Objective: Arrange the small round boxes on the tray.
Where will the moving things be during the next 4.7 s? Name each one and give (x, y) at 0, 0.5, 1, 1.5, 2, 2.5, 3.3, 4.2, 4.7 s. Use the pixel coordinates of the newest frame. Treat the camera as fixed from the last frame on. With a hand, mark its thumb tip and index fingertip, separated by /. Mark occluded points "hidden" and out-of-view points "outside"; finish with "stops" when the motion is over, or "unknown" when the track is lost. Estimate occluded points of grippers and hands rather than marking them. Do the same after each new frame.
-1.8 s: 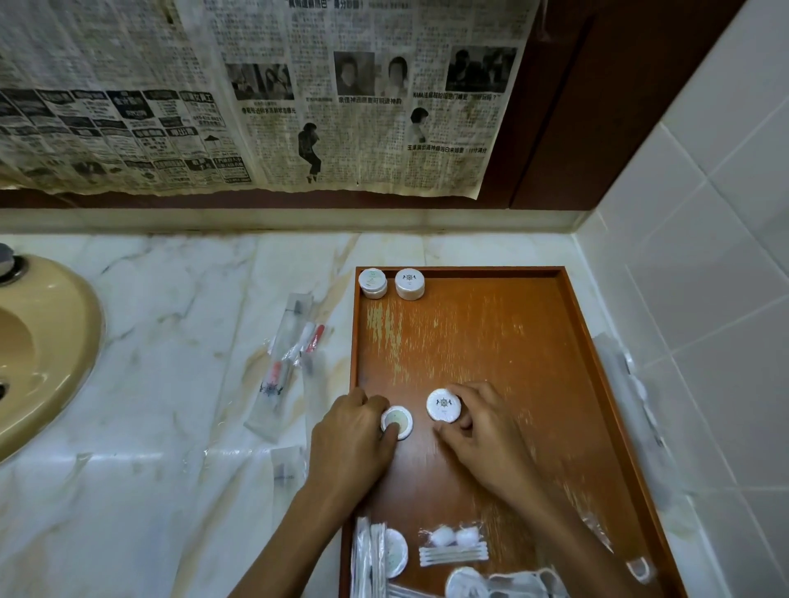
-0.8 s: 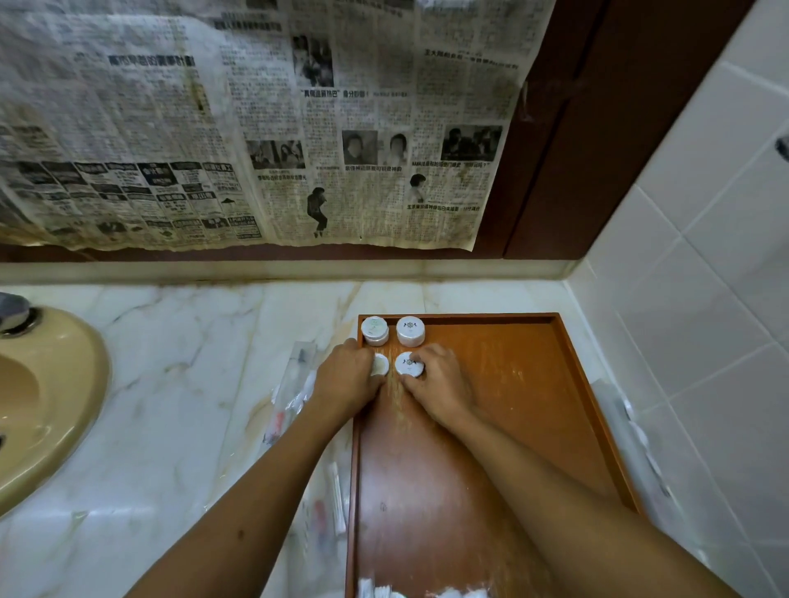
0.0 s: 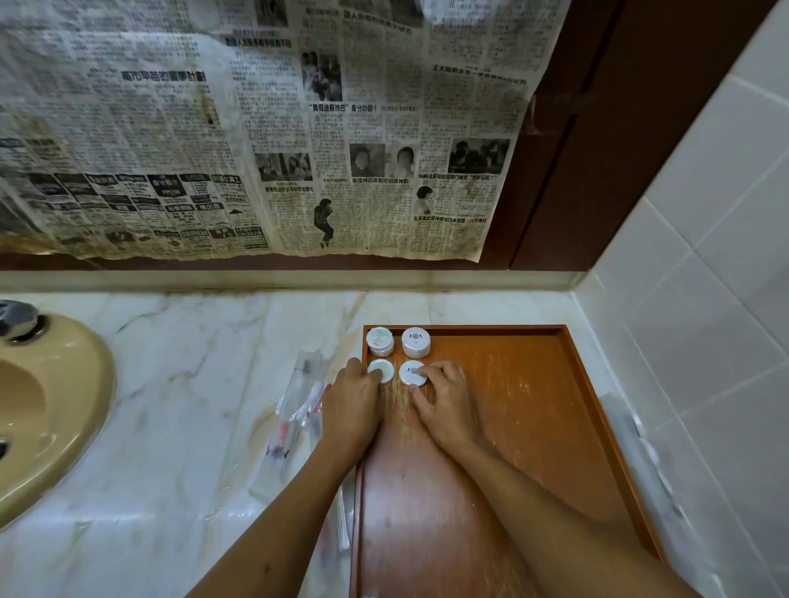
left hand: (370, 392)/(372, 385) (381, 379)/(374, 386) (380, 381)/(374, 385) (382, 381)/(375, 381) (383, 380)/(373, 371) (367, 426)/(365, 424) outside/(409, 578) outside outside
right hand: (412, 384)/(417, 369) (414, 384)/(418, 369) (415, 384)/(418, 368) (415, 385)/(418, 367) (415, 385)/(417, 366) (434, 429)/(434, 414) outside/(525, 580) outside outside

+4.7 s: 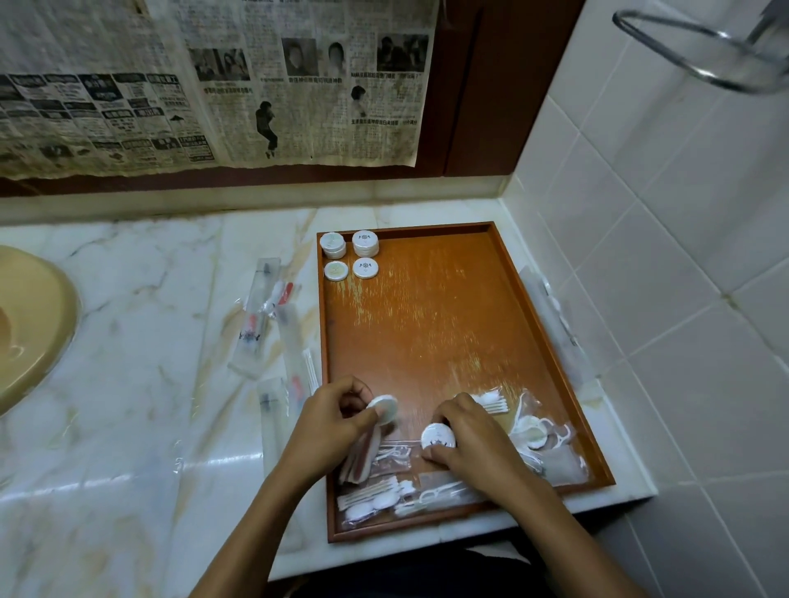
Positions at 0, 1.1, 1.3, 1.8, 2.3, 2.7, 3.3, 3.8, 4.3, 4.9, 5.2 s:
round white box with green label: (382, 409) (374, 369) (368, 349) (351, 302) (326, 260) (336, 261) stops
round white box with black logo: (438, 439) (424, 366) (413, 347) (401, 305) (373, 274) (367, 272) stops
left hand: (384, 408)/(375, 408) (380, 377)/(377, 350) (373, 355)/(368, 327) (356, 306)/(354, 288) (329, 260)/(330, 244) (328, 256)/(337, 254) (328, 268)/(331, 259) (340, 272)/(326, 256) (336, 273)/(335, 266) (349, 270)/(325, 270) (342, 271)/(324, 268)
right hand: (420, 448)/(431, 423) (433, 363)/(435, 361) (422, 344)/(426, 337) (406, 300)/(405, 286) (378, 259)/(382, 258) (375, 258)/(372, 258) (359, 268)/(370, 254) (360, 275)/(368, 257) stops

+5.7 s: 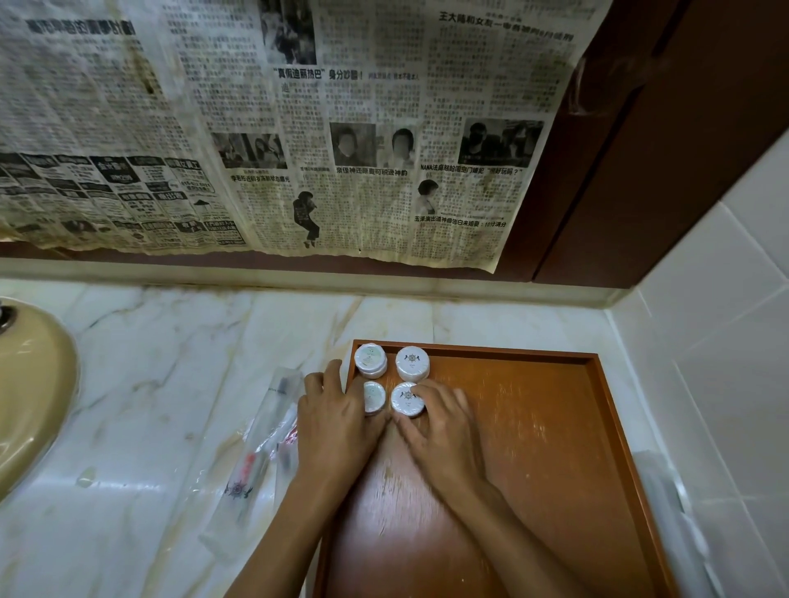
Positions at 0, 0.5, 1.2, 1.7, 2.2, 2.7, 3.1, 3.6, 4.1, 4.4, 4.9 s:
left hand: (382, 408)/(359, 390) (368, 417)/(360, 406) (359, 420)/(359, 409) (361, 426)/(352, 398) (371, 559)/(369, 552) outside outside outside outside outside outside
right hand: (396, 413)/(412, 389) (396, 412)/(411, 386) (399, 415)/(411, 389) (406, 432)/(428, 396) (511, 595)/(506, 577) outside outside outside outside outside outside

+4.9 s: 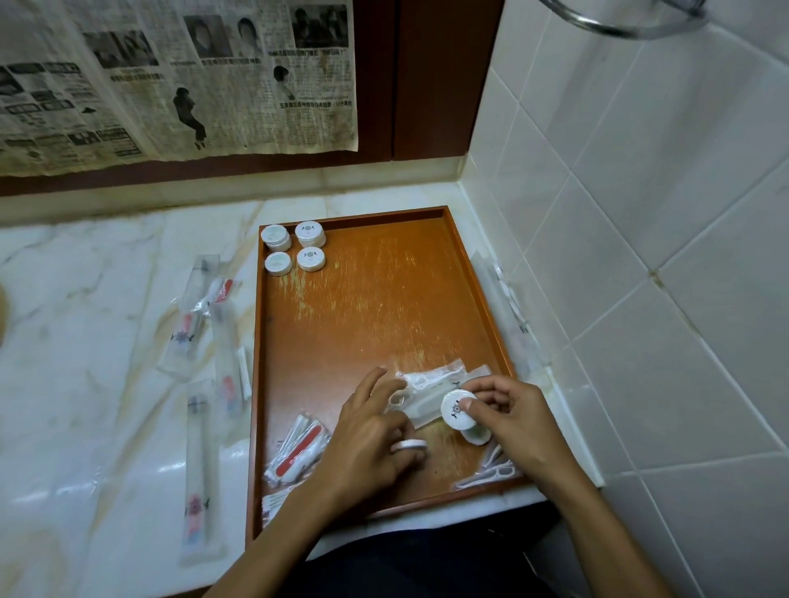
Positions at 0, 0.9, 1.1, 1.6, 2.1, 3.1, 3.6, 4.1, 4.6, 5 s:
round white box with green label: (408, 445) (306, 377) (296, 363) (288, 356) (281, 357) (268, 252) (273, 258) stops
round white box with black logo: (460, 409) (358, 372) (351, 358) (335, 342) (324, 353) (308, 253) stops
left hand: (427, 447)/(408, 443) (299, 386)/(299, 369) (293, 375)/(293, 352) (283, 358)/(289, 348) (277, 361)/(278, 349) (258, 253)/(258, 246) (270, 251)/(266, 248) (280, 260)/(268, 247) (279, 260)/(271, 249) (286, 265)/(273, 249)
right hand: (462, 404)/(461, 391) (363, 372)/(359, 361) (358, 354)/(352, 346) (343, 337)/(337, 330) (332, 347)/(326, 341) (314, 246)/(310, 243) (313, 247)/(313, 246) (299, 259)/(311, 243) (299, 261)/(308, 246) (301, 266)/(309, 247)

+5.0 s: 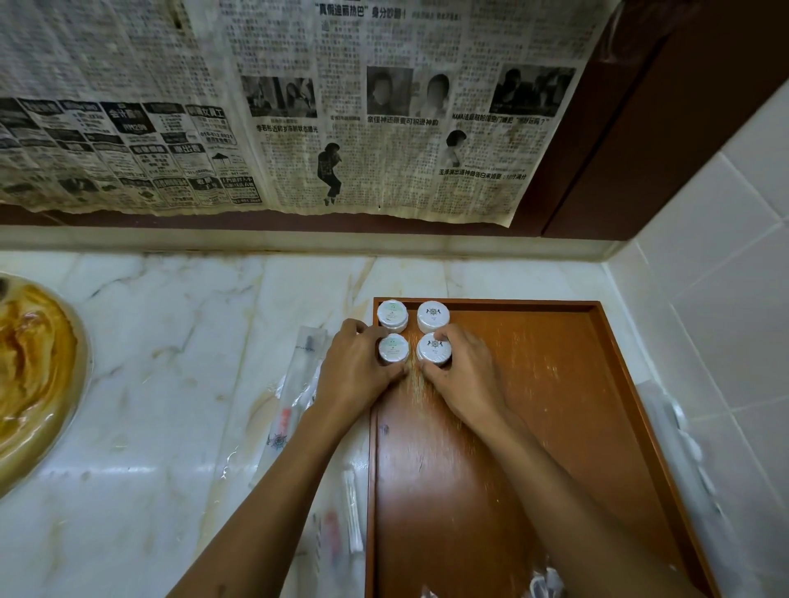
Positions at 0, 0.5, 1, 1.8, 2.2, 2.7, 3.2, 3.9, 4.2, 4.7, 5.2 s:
comb in long frosted packet: outside outside outside (599, 581) (543, 493) (494, 439) (465, 470) (527, 421) stops
bunch of long frosted toothbrush packets: (679, 460) (679, 460) (679, 460) (679, 460) (679, 460) (679, 460) (679, 460) (679, 460) (670, 446) (671, 445) (604, 442)
left hand: (409, 362)/(391, 335) (409, 363)/(386, 327) (394, 463)/(391, 443) outside/(567, 581) (530, 550)/(522, 564) (501, 514)/(503, 509) outside/(468, 530) outside/(443, 593) (533, 561)/(523, 534) (567, 539)/(556, 503) (572, 504)/(575, 475)
right hand: (423, 361)/(434, 338) (421, 360)/(434, 335) (459, 462)/(460, 425) outside outside outside/(682, 569) outside/(528, 578) outside/(538, 577) (722, 534)/(736, 515) (719, 530)/(716, 529) (672, 528)/(667, 510)

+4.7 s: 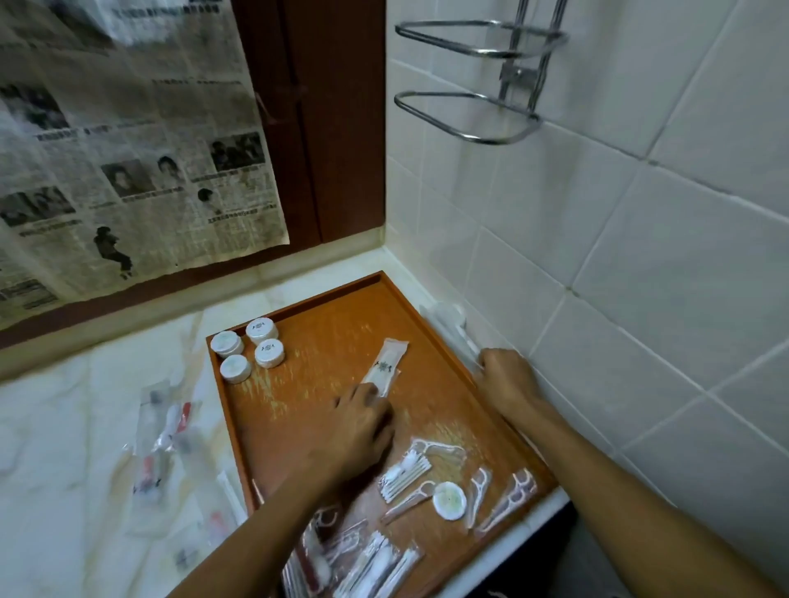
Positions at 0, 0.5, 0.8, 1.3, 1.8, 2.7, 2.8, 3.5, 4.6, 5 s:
round white box with green label: (449, 499) (449, 499) (449, 499) (449, 499) (451, 500) (311, 415) (289, 416) (229, 366) stops
round white box with black logo: hidden (441, 325) (441, 325) (440, 325) (469, 387) (374, 397) (351, 394) (265, 337) (265, 347) (264, 347)
bunch of long frosted toothbrush packets: (459, 339) (418, 359) (428, 373) stops
left hand: (393, 421)/(388, 408) (393, 400)/(393, 384) (392, 391)/(394, 380) (389, 399)/(393, 381) (452, 510)/(452, 470) (306, 430)/(302, 411) (284, 430)/(280, 411) (215, 367)/(214, 365) (247, 358)/(224, 360) (250, 356)/(226, 364)
right hand: (480, 367)/(483, 368) (449, 378)/(449, 371) (462, 322)/(452, 307) (448, 325)/(441, 317) (472, 393)/(470, 385) (388, 401)/(382, 383) (365, 396)/(358, 380) (279, 335)/(273, 328) (263, 360)/(267, 342) (260, 365)/(265, 344)

